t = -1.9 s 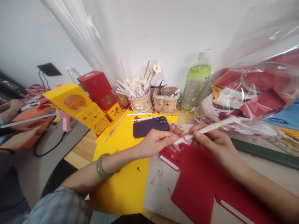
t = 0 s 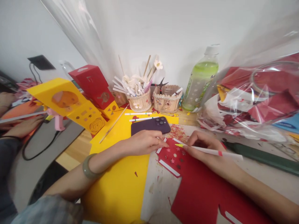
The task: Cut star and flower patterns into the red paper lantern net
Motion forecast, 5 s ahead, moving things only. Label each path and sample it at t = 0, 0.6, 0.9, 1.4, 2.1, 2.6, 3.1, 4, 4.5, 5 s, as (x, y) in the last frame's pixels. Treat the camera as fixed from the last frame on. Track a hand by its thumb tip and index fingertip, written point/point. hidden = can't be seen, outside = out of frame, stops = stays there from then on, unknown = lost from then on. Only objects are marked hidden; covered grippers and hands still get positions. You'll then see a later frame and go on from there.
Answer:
white marker with yellow tip: (209, 151) (206, 153) (206, 153) (205, 152) (206, 153) (204, 153) (203, 153) (205, 154) stops
white marker cap: (155, 134) (159, 141) stops
right hand: (184, 144)/(192, 150) (181, 145)/(187, 152) stops

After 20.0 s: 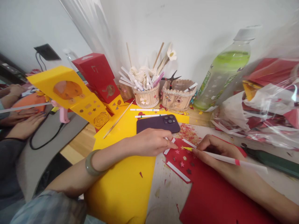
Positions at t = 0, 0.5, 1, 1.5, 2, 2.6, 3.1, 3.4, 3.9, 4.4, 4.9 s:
white marker with yellow tip: (225, 159) (227, 159) (226, 160) (244, 158) (220, 172) stops
white marker cap: (166, 138) (166, 139) (166, 139) hidden hidden (163, 148) stops
left hand: (168, 147)/(176, 149) (167, 147)/(176, 149) (167, 147)/(175, 149) (163, 152)/(171, 161) (162, 151)/(171, 161) (158, 152)/(173, 163) stops
right hand: (194, 148)/(202, 156) (196, 147)/(202, 156) (195, 149)/(204, 157) (203, 146)/(212, 153) (186, 158)/(196, 168) (186, 161)/(195, 169) (186, 162)/(194, 169) (185, 160)/(194, 169) (185, 164)/(193, 171) (186, 163)/(194, 171) (185, 161)/(193, 172)

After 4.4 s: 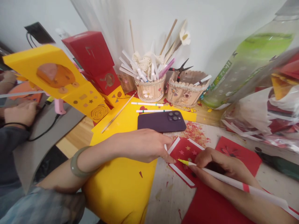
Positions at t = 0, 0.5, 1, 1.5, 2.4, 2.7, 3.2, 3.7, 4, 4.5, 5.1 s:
white marker with yellow tip: (231, 182) (233, 182) (230, 181) (233, 184) (233, 184) (234, 182) (234, 182) (233, 180) (234, 180) (235, 181) (237, 183)

